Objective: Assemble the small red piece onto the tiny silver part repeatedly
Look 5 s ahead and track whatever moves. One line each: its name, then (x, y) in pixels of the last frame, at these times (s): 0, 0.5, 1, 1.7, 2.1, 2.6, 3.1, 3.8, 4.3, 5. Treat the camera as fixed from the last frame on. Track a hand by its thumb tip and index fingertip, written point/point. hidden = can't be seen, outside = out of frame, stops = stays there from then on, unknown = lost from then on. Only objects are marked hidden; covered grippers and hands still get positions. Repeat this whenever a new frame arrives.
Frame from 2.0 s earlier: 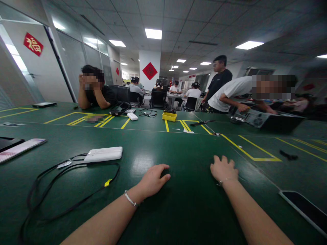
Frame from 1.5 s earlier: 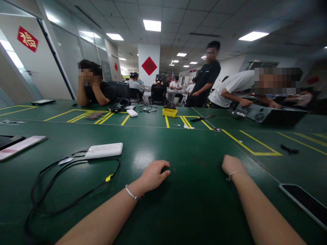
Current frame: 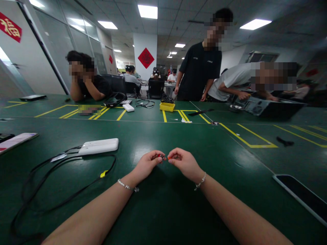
small red piece: (169, 159) (165, 158) (167, 158) (164, 157) (164, 157) (164, 158) hidden hidden hidden (231, 159)
tiny silver part: (165, 159) (163, 159) (165, 159) hidden hidden hidden hidden hidden hidden (237, 162)
left hand: (162, 159)/(165, 156) (165, 162)/(166, 161) (166, 163)/(167, 163) (165, 161)/(166, 161) (166, 162)/(165, 162) (166, 164)/(166, 163) (166, 165)/(165, 165) (165, 163)/(167, 160) stops
right hand: (169, 160)/(169, 157) (167, 161)/(168, 161) (169, 159)/(168, 157) (168, 159)/(163, 158) (163, 166)/(159, 157) (166, 165)/(163, 158) (167, 166)/(164, 163) (168, 163)/(166, 159) (224, 157)/(226, 159) (202, 149)/(204, 149)

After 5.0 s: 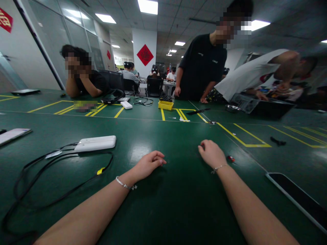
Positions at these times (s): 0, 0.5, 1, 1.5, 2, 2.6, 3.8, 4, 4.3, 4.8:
small red piece: (229, 157) (229, 157) (229, 157) (229, 157) (229, 157) hidden (164, 157) stops
tiny silver part: (232, 160) (232, 160) hidden hidden hidden (160, 155) (162, 158) (163, 159) (162, 158) hidden
left hand: (163, 162)/(164, 158) (161, 162)/(164, 157) (162, 164)/(165, 160) (162, 163)/(165, 160) (163, 159)/(162, 162) (157, 153)/(160, 154) (162, 159)/(165, 160) stops
right hand: (199, 147)/(201, 148) (205, 151)/(203, 148) (228, 156)/(225, 155) (223, 150)/(221, 150) (162, 163)/(159, 158) (213, 155)/(211, 156) (165, 158)/(168, 161) (165, 159)/(167, 162) (164, 159)/(168, 162) (161, 164)/(166, 162)

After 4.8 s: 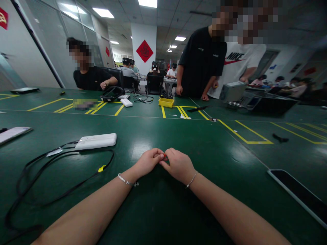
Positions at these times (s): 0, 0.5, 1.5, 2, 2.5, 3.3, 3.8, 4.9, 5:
left hand: (164, 156)/(165, 158) (165, 157)/(165, 159) (164, 158)/(166, 152) (163, 158)/(164, 151) (163, 157)/(165, 151) (166, 159)/(170, 154) (166, 161)/(171, 156) (166, 161)/(169, 158) (166, 160)/(169, 158)
right hand: (162, 161)/(167, 160) (164, 160)/(166, 160) (165, 159)/(166, 157) (164, 160)/(163, 154) (168, 151)/(162, 154) (167, 155)/(162, 157) (168, 156)/(163, 158) (167, 155)/(164, 161) (168, 156)/(163, 161)

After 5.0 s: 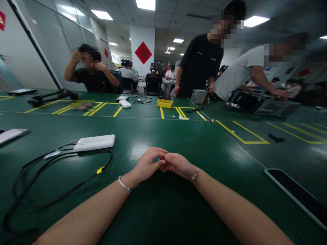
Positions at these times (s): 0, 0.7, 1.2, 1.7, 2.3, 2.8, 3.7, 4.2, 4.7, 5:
small red piece: (162, 158) (163, 159) (163, 158) (161, 158) (164, 158) hidden hidden (231, 155) stops
left hand: (164, 161)/(167, 159) (164, 162)/(167, 160) (164, 162)/(167, 159) (164, 161)/(165, 159) (164, 161)/(169, 157) (163, 160)/(165, 150) (159, 156)/(160, 153) (160, 158)/(163, 154) (160, 160)/(163, 156) (160, 160)/(163, 157)
right hand: (166, 156)/(161, 161) (166, 157)/(162, 163) (165, 157)/(162, 162) (164, 158)/(161, 158) (168, 162)/(164, 158) (170, 153)/(169, 151) (223, 148)/(225, 147) (168, 159)/(165, 155) (227, 153)/(226, 152) (225, 151)/(224, 150)

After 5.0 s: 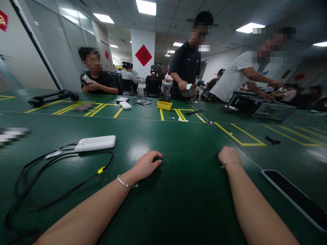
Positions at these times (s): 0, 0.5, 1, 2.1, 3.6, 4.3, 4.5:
small red piece: (228, 156) (228, 156) (228, 156) hidden (163, 156) hidden hidden
tiny silver part: hidden hidden hidden (160, 154) (159, 157) (163, 161) (163, 162)
left hand: (160, 161)/(163, 157) (160, 161)/(163, 157) (160, 160)/(163, 161) (159, 153)/(162, 156) (161, 153)/(162, 162) (162, 160)/(161, 173) (162, 161)/(161, 172)
right hand: (223, 153)/(222, 151) (217, 147)/(215, 143) (159, 164)/(155, 161) (179, 152)/(177, 152) (164, 157)/(162, 158) (163, 168)/(157, 157) (161, 168)/(155, 159)

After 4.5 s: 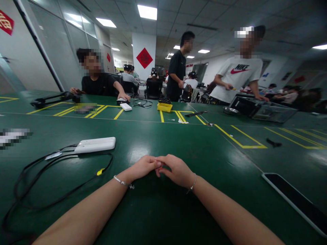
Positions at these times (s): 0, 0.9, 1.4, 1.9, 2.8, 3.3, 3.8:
tiny silver part: (162, 164) (161, 166) (189, 145) hidden hidden hidden hidden
left hand: (162, 163)/(161, 174) (162, 166)/(161, 172) (162, 162)/(165, 165) (161, 159)/(164, 165) (160, 161)/(163, 157) (160, 162)/(163, 160) (161, 161)/(163, 157)
right hand: (161, 171)/(155, 161) (161, 169)/(159, 165) (188, 148)/(190, 149) (222, 154)/(228, 156) (209, 149)/(214, 146) (217, 153)/(215, 149) (185, 149)/(179, 143)

